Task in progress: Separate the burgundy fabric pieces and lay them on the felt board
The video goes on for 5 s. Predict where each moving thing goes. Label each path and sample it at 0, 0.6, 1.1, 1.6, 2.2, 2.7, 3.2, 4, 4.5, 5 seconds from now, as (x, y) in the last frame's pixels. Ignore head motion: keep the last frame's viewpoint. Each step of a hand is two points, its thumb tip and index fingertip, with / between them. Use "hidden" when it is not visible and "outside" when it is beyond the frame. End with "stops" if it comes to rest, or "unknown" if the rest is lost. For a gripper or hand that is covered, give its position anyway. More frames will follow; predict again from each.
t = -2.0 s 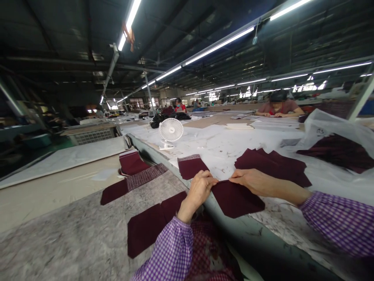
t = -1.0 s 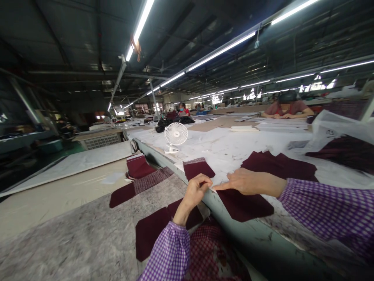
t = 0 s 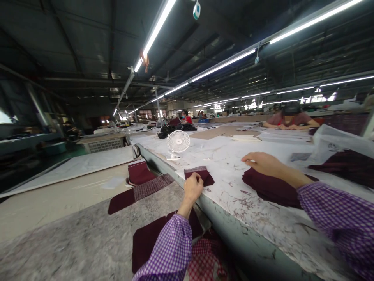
burgundy fabric piece: (200, 176) (198, 177) (172, 173) (225, 191) (245, 219) (249, 219) (252, 218) (252, 219) (253, 218) (248, 217)
left hand: (199, 180)/(201, 179) (192, 174)/(193, 175) (165, 173)/(166, 177) (229, 205)/(233, 208) (230, 192)/(231, 188) (236, 194)/(237, 193) (238, 193)/(242, 196) (237, 196)/(243, 199) (236, 196)/(242, 198) (224, 197)/(227, 200)
right hand: (247, 162)/(242, 163) (206, 179)/(203, 178) (209, 178)/(206, 177) (226, 179)/(218, 186) (249, 198)/(236, 190) (255, 200)/(243, 193) (253, 189)/(249, 194) (253, 194)/(250, 198) unknown

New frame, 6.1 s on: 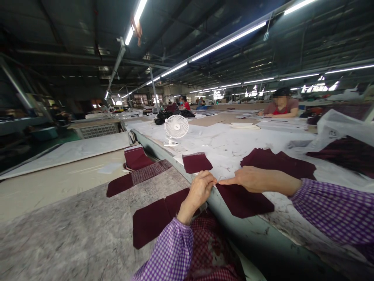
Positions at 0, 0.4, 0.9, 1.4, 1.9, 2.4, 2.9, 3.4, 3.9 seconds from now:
burgundy fabric piece: (244, 200) (243, 198) (271, 167) hidden hidden hidden hidden hidden hidden
burgundy fabric piece: (197, 162) (197, 162) (197, 160) (196, 161) (151, 171) (221, 176) (239, 183) (245, 204) (246, 205)
left hand: (214, 181)/(217, 185) (207, 172)/(205, 168) (201, 167)/(204, 166) (195, 162)/(195, 163) (147, 169)/(145, 171) (226, 189)/(230, 190) (221, 165)/(224, 163) (237, 181)/(239, 178) (238, 181)/(242, 180)
right hand: (244, 179)/(222, 183) (236, 183)/(223, 177) (269, 153)/(266, 145) (202, 163)/(202, 166) (198, 163)/(197, 162) (221, 165)/(216, 166) (251, 184)/(230, 172) (247, 186)/(231, 174) (254, 177)/(248, 182)

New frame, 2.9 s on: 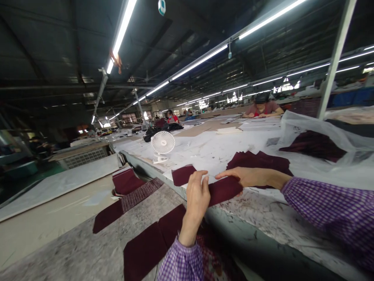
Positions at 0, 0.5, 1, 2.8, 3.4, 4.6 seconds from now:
burgundy fabric piece: (223, 190) (234, 211) (235, 211) (228, 212) (227, 212) (249, 169)
left hand: (203, 177)/(206, 174) (223, 188)/(225, 185) (224, 188)/(229, 186) (210, 192)/(212, 195) (201, 193)/(203, 193) (188, 178)/(189, 178)
right hand: (234, 189)/(215, 181) (232, 191)/(218, 182) (237, 181)/(234, 187) unknown

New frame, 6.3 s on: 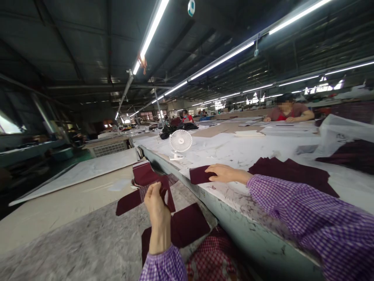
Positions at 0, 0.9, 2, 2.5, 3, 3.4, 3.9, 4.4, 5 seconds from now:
burgundy fabric piece: (165, 191) (248, 218) (256, 221) (257, 221) (253, 219) (255, 216) (266, 207) (263, 213) (264, 214)
left hand: (161, 183)/(159, 186) (238, 189)/(239, 188) (244, 193)/(249, 196) (244, 194)/(249, 195) (230, 195)/(233, 199) (233, 194)/(235, 198) (239, 192)/(240, 196) (235, 189)/(238, 193) (235, 195)/(237, 199)
right hand: (211, 178)/(205, 172) (254, 199)/(239, 188) (255, 191)/(255, 196) (252, 190)/(249, 196) unknown

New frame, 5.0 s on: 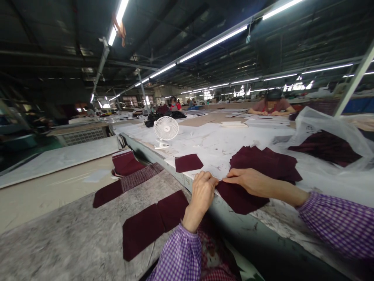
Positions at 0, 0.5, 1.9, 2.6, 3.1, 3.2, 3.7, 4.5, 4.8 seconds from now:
burgundy fabric piece: (242, 197) (241, 198) (247, 184) (266, 162) hidden hidden hidden hidden hidden
burgundy fabric piece: (189, 162) (189, 162) (189, 161) (207, 172) (190, 177) (186, 180) (181, 176) (172, 185) (138, 184)
burgundy fabric piece: hidden hidden hidden hidden (208, 182) (206, 185) (200, 181) (206, 192) (204, 163)
left hand: (217, 181)/(219, 185) (212, 182)/(213, 183) (199, 171)/(197, 165) (205, 177)/(209, 179) (182, 175)/(182, 175) (177, 177)/(177, 175) (172, 173)/(171, 177) (155, 171)/(157, 174) (119, 178)/(120, 178)
right hand: (238, 180)/(221, 182) (239, 181)/(218, 182) (238, 171)/(234, 169) (222, 168)/(225, 174) (217, 184)/(210, 177) (217, 183)/(209, 177) (203, 170)/(202, 171) (196, 160)/(198, 166) (204, 150)/(203, 155)

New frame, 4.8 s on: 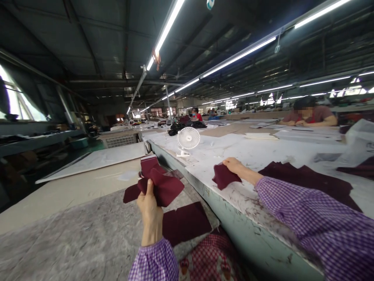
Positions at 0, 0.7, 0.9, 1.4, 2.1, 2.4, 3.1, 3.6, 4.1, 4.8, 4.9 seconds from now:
burgundy fabric piece: (162, 187) (185, 189) (186, 188) (215, 188) (261, 225) (271, 223) (271, 223) (272, 224) stops
left hand: (149, 180)/(149, 180) (176, 177)/(177, 177) (176, 177)/(177, 178) (211, 187)/(211, 184) (252, 194)/(247, 188) (257, 199)/(262, 197) (254, 196)/(259, 196) (250, 196)/(259, 200) (252, 199)/(259, 204) (245, 199)/(248, 204) (246, 200)/(248, 205)
right hand: (226, 162)/(225, 167) (225, 169)/(226, 156) (227, 166)/(222, 158) (213, 176)/(213, 198) (265, 205)/(251, 188) (271, 193)/(268, 196) (268, 195)/(268, 201) (267, 197)/(268, 203) (271, 195)/(262, 199) (266, 201)/(253, 204) (266, 202)/(250, 203)

